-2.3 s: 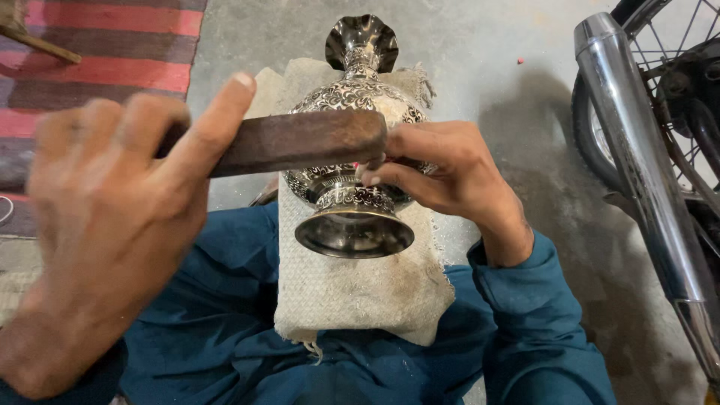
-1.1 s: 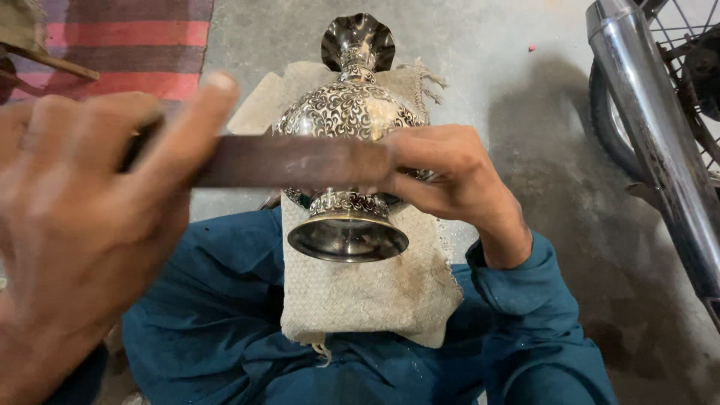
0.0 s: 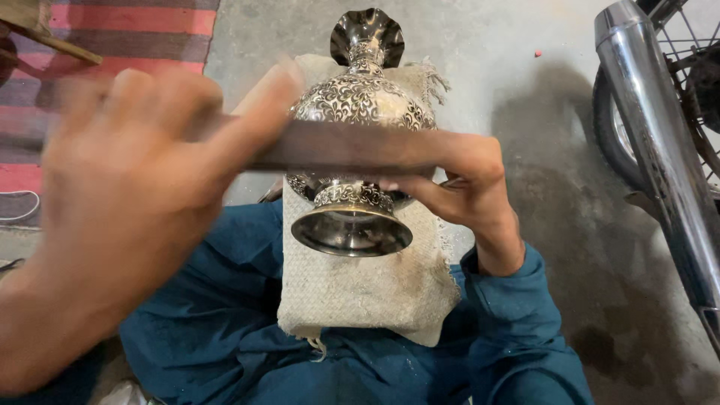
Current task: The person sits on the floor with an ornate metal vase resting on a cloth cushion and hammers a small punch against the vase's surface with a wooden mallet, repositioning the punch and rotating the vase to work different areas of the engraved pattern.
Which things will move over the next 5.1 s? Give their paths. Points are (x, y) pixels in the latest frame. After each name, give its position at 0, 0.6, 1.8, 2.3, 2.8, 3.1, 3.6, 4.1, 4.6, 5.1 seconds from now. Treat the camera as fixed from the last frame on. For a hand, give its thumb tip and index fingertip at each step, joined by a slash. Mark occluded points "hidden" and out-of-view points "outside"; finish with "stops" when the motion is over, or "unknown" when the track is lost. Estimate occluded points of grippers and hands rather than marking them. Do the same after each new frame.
dark wooden mallet stick: (214, 141) (248, 290) (171, 322) (171, 322) (171, 322) (225, 289) (205, 246) (187, 222) (162, 202) (156, 192)
small metal punch: hidden (455, 245) hidden hidden hidden (320, 137) (297, 144) (289, 147) stops
left hand: (221, 132)/(287, 75) (258, 304)/(262, 252) unknown
right hand: (390, 179)/(394, 157) (455, 245)/(449, 238) (111, 305)/(169, 272) unknown

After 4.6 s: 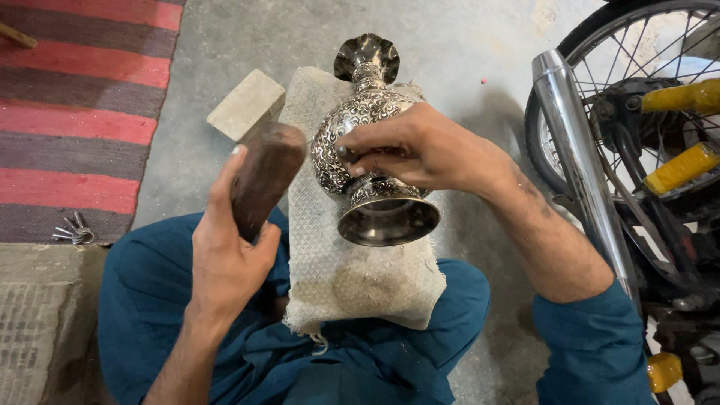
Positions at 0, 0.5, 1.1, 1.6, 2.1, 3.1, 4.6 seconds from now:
dark wooden mallet stick: (259, 200) (254, 191) (255, 185) (257, 184) (237, 180) (264, 166) (270, 153)
small metal punch: (343, 153) (342, 154) (350, 159) (353, 157) (353, 153) (363, 146) (377, 146)
left hand: (268, 220)/(235, 152) (263, 214)/(230, 143) (249, 203)/(237, 142) (249, 204)/(241, 145) (254, 199)/(231, 136) (250, 188)/(255, 122) (252, 169)/(257, 102)
right hand: (359, 171)/(336, 146) (358, 172)/(336, 147) (364, 174)/(341, 154) (362, 173)/(342, 149) (364, 171)/(346, 145) (371, 169)/(356, 145) (385, 165)/(370, 135)

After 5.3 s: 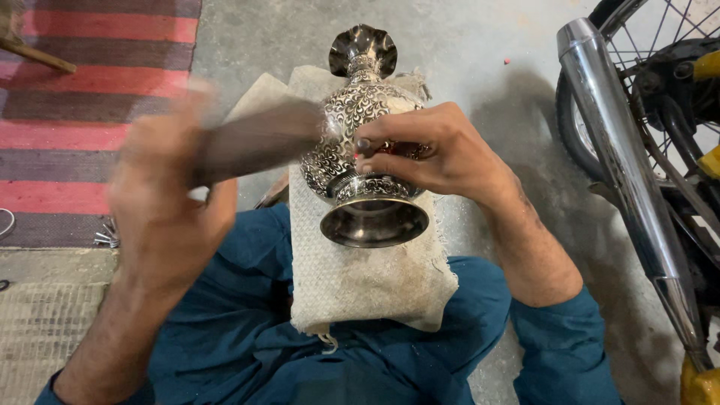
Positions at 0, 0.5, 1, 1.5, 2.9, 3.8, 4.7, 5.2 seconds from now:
dark wooden mallet stick: (219, 152) (220, 145) (228, 125) (252, 135) (287, 118) (281, 117) (341, 115) (279, 133)
small metal punch: (363, 146) (369, 147) (375, 147) (380, 148) hidden hidden (408, 154) (485, 130)
left hand: (225, 162)/(221, 99) (235, 158)/(232, 98) (236, 151)/(246, 99) (226, 136)/(268, 85) (250, 120)/(294, 63) (256, 124)/(307, 75) (280, 125)/(334, 64) (235, 176)/(259, 95)
right hand: (367, 165)/(354, 141) (371, 166)/(362, 141) (375, 166)/(366, 141) (376, 163)/(373, 145) (384, 166)/(384, 151) (390, 167)/(388, 151) (398, 166)/(397, 154) (465, 137)/(464, 131)

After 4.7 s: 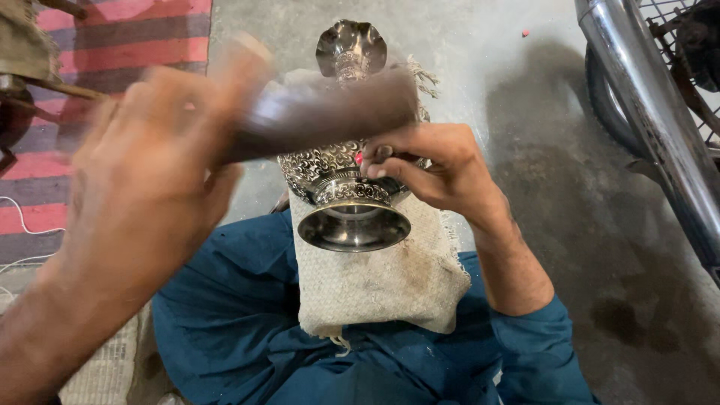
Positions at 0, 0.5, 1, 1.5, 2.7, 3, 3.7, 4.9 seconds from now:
dark wooden mallet stick: (242, 129) (217, 149) (267, 286) (215, 342) (265, 296) (270, 296) (211, 239) (174, 216)
small metal punch: (382, 153) (465, 119) (422, 237) (420, 224) (448, 55) (364, 104) (289, 167) (286, 173)
left hand: (224, 139)/(258, 72) (202, 192)/(204, 111) (291, 286)/(279, 239) (314, 226)/(310, 189) (283, 323)/(286, 264) (286, 318)/(286, 282) (288, 239)/(265, 225) (231, 238)/(180, 182)
right hand: (373, 166)/(369, 154) (443, 128)/(442, 122) (416, 237)/(407, 232) (397, 212)/(404, 216) (455, 61)/(458, 66) (354, 119)/(354, 101) (308, 187)/(286, 160) (307, 188)/(285, 169)

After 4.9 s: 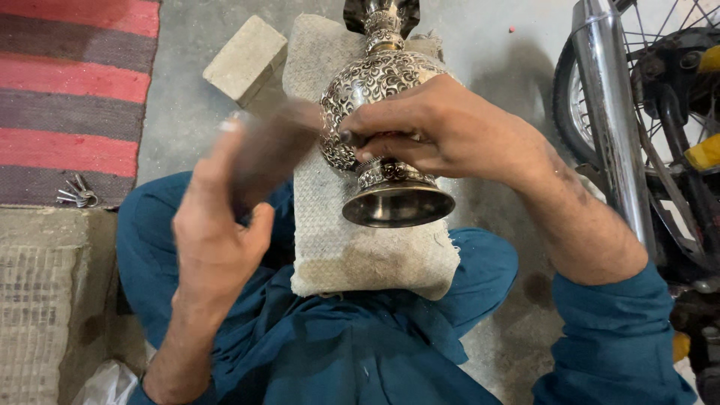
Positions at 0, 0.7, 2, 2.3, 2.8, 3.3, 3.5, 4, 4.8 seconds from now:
dark wooden mallet stick: (253, 174) (231, 157) (201, 161) (253, 157) (254, 153) (248, 147) (266, 143) (262, 135) (277, 134)
small metal punch: (348, 138) (351, 140) (362, 138) (363, 135) (373, 135) (383, 135) (386, 132) (390, 129) (399, 133)
left hand: (257, 200)/(228, 131) (249, 190)/(211, 124) (244, 171)/(222, 106) (240, 168)/(213, 102) (234, 158)/(239, 98) (239, 161)/(244, 99) (249, 159)/(240, 85) (239, 151)/(254, 88) (245, 131)/(266, 74)
right hand: (368, 157)/(347, 134) (370, 158)/(349, 133) (376, 155)/(355, 125) (378, 155)/(358, 125) (387, 152)/(367, 121) (388, 153)/(374, 125) (388, 150)/(374, 121) (392, 151)/(378, 118) (400, 152)/(394, 126)

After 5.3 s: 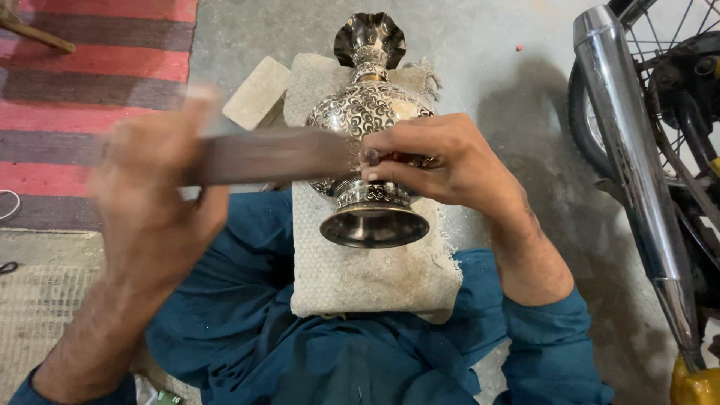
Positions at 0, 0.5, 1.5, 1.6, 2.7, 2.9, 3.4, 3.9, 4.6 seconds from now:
dark wooden mallet stick: (219, 160) (220, 155) (217, 113) (232, 144) (228, 127) (236, 125) (242, 121) (253, 115) (247, 107)
small metal punch: (370, 156) (376, 156) (384, 155) (384, 155) (394, 156) hidden hidden hidden hidden
left hand: (215, 151)/(247, 106) (214, 146)/(249, 101) (218, 125)/(264, 86) (224, 129)/(267, 87) (233, 127)/(273, 75) (237, 112)/(291, 77) (250, 117)/(302, 76) (264, 110)/(327, 69) (277, 100)/(325, 70)
right hand: (371, 175)/(362, 152) (374, 174)/(370, 154) (380, 173)/(385, 155) (380, 174)/(387, 158) (389, 172)/(396, 162) (389, 171)/(391, 162) (392, 174)/(393, 160) (402, 172)/(404, 159) (406, 172)/(409, 162)

